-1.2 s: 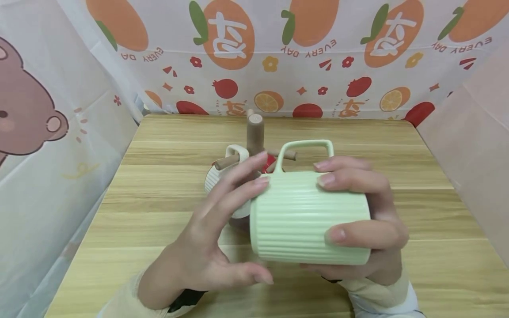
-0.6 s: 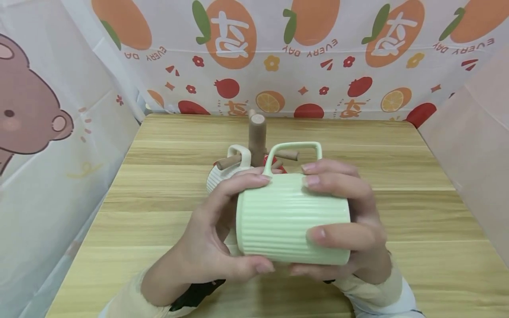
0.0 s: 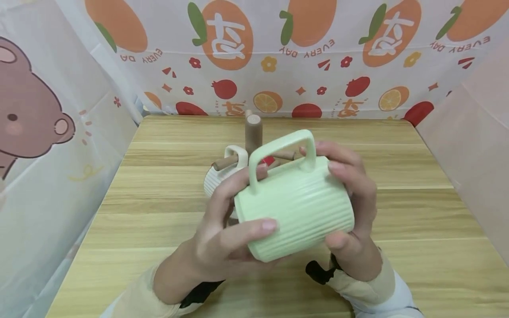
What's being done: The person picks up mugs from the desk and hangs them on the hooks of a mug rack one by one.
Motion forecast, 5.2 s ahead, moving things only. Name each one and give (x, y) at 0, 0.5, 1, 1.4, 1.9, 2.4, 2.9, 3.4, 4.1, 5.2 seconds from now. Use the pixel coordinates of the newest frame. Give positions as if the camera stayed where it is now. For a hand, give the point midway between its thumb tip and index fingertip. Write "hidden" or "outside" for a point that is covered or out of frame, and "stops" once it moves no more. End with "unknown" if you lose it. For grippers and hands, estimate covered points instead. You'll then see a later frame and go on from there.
light green ribbed mug: (294, 208) (303, 209) (332, 193) (321, 181) (306, 182) (298, 182) (292, 180) stops
left hand: (269, 239) (279, 236) (246, 203) (231, 160) stops
right hand: (318, 203) (314, 171) (335, 158) (313, 149) (291, 152) (282, 152) (276, 149) (272, 147) (271, 147) unknown

